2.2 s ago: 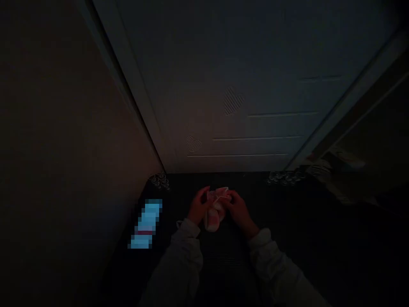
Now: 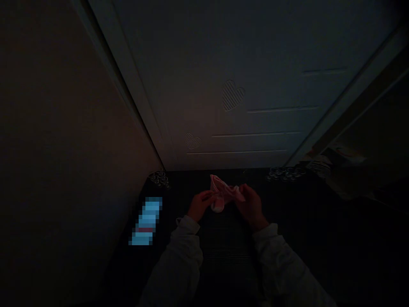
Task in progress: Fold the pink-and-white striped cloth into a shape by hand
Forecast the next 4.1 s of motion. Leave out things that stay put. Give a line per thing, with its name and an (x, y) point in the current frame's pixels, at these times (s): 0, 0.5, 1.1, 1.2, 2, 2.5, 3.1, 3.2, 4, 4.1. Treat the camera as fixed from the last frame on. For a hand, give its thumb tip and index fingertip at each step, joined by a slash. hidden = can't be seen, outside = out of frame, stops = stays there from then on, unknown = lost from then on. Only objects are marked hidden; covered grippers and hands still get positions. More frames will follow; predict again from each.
pink-and-white striped cloth: (223, 193) (221, 194) (221, 202) (222, 204) (226, 193) (218, 194) (215, 197) (214, 197) (223, 197) (223, 198)
small metal clip: hidden hidden hidden hidden (212, 186) (206, 181) (211, 184) (210, 183) (202, 189) (198, 196)
left hand: (216, 198)/(215, 193) (216, 197)/(216, 191) (217, 197)/(218, 191) (218, 198)/(218, 192) (204, 189)/(207, 187) (198, 186)/(202, 183) (201, 188)/(205, 184) (201, 187)/(205, 184) (191, 189)/(195, 187) (193, 194)/(198, 192)
right hand: (245, 184)/(243, 193) (230, 188)/(227, 185) (226, 192)/(222, 189) (226, 191)/(222, 191) (240, 185)/(235, 186) (222, 196)/(225, 196) (216, 202)/(215, 197) (214, 205)/(214, 200) (249, 186)/(248, 184) (249, 187)/(248, 184)

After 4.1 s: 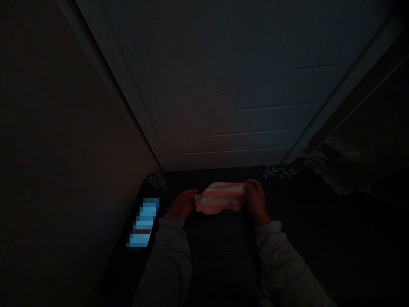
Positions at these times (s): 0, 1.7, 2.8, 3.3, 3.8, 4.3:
pink-and-white striped cloth: (221, 197) (210, 198) (210, 199) (212, 204) (216, 212) (219, 208)
small metal clip: (196, 196) (195, 184) hidden hidden hidden hidden
left hand: (191, 194)/(196, 192) (186, 187)/(188, 184) (209, 197)/(207, 194) (209, 197)/(209, 193) (210, 200)/(210, 197) (213, 203)/(215, 200)
right hand: (247, 185)/(246, 182) (226, 195)/(225, 187) (225, 191)/(218, 194) (213, 202)/(211, 195) (215, 203)/(218, 202) (219, 205)/(217, 200)

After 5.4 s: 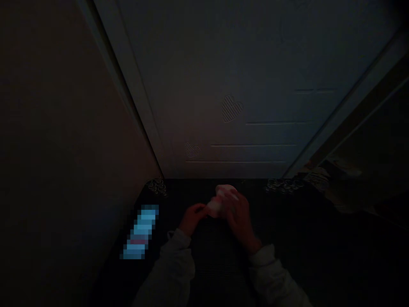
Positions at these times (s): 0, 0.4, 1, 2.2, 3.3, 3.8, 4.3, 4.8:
pink-and-white striped cloth: (222, 200) (230, 202) (229, 202) (229, 202) (227, 201) (227, 205) (227, 205) (224, 210)
right hand: (226, 209)/(224, 195) (214, 215)/(209, 208) (223, 208)/(217, 206) (215, 215)/(212, 205) (214, 219)/(213, 211) stops

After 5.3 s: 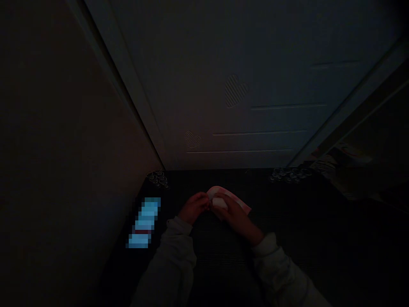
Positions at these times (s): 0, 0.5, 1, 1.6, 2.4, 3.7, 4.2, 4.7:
pink-and-white striped cloth: (225, 200) (222, 202) (224, 199) (224, 188) (233, 190) (232, 189) (229, 188) (225, 188)
right hand: (217, 207)/(214, 196) (219, 205)/(215, 195) (217, 209)/(216, 194) (223, 203)/(220, 192) (221, 199)/(220, 201) (223, 197)/(221, 198) unknown

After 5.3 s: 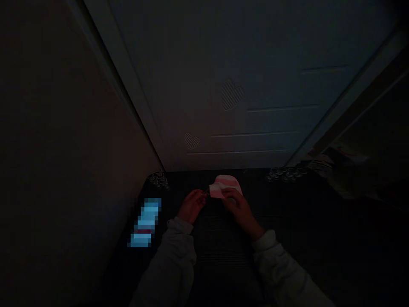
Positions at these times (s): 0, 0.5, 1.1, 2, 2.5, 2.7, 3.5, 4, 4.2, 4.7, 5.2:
small metal clip: (206, 193) (213, 197) (215, 200) (215, 200) (215, 200) (214, 200) (216, 202) stops
left hand: (201, 193)/(200, 192) (207, 199)/(206, 196) (212, 203)/(209, 201) (211, 204)/(211, 202) (213, 206)/(213, 202) (211, 205)/(211, 202) (214, 208)/(214, 203) stops

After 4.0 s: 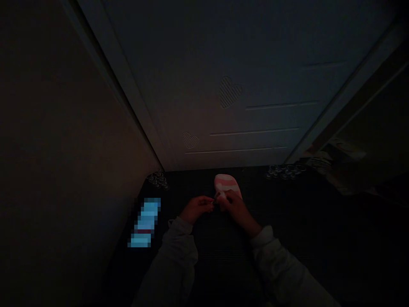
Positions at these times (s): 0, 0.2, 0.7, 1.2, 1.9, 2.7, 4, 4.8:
left hand: (214, 207)/(214, 202) (214, 207)/(214, 202) (214, 206)/(214, 199) (215, 209)/(213, 201) (215, 207)/(213, 202) (218, 211)/(217, 201) (209, 197)/(213, 200) (211, 200)/(214, 196)
right hand: (219, 197)/(219, 201) (221, 195)/(220, 201) (225, 191)/(223, 200) (225, 191)/(223, 198) (222, 195)/(224, 199) (225, 192)/(222, 198) (221, 197)/(220, 197) (223, 195)/(221, 197)

